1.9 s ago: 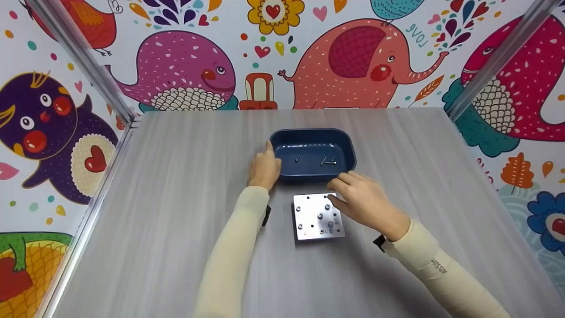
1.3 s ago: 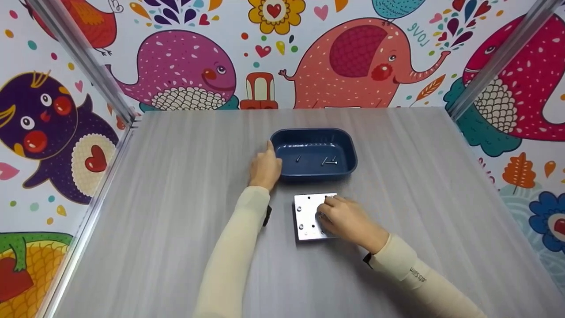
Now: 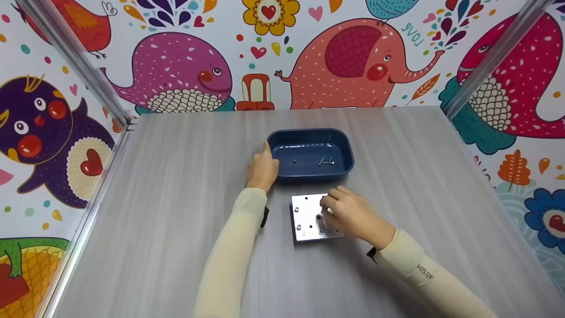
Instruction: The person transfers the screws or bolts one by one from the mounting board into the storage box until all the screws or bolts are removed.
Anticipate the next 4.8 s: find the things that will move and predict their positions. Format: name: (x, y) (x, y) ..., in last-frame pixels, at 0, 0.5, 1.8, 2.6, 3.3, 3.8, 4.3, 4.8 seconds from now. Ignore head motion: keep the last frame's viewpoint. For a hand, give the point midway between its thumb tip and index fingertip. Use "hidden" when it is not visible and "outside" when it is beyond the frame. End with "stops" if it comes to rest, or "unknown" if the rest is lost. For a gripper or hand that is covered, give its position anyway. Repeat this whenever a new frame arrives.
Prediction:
large silver bolt: (322, 211) (320, 164) hidden (313, 152) stops
right hand: (325, 212) (322, 169) (315, 150) (325, 173) (323, 222) (319, 235) (320, 234) (323, 230)

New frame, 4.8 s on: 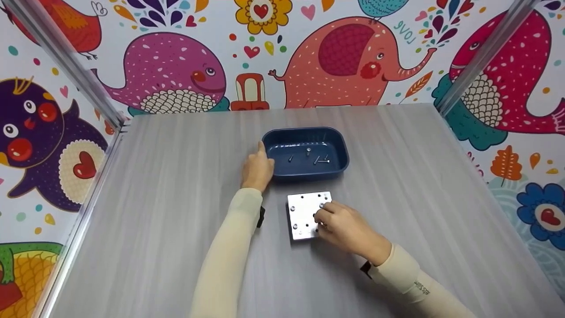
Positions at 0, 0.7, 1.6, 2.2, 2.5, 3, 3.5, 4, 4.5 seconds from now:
small silver screw: (318, 225) (323, 153) hidden hidden (316, 153) stops
right hand: (319, 228) (324, 154) (318, 148) (321, 146) (325, 159) (326, 195) (309, 222) (302, 236) (301, 233)

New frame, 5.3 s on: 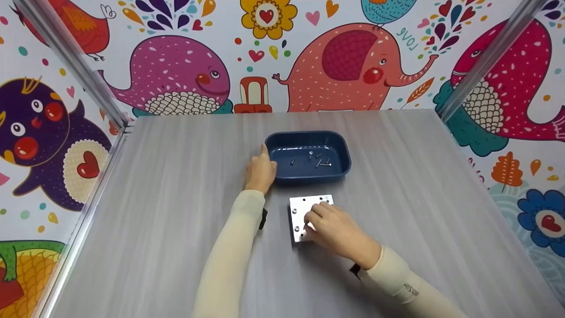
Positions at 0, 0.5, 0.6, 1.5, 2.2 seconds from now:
small silver screw: (306, 227) (317, 170) (318, 161) hidden (315, 155)
right hand: (308, 227) (317, 172) (319, 160) (315, 147) (320, 157)

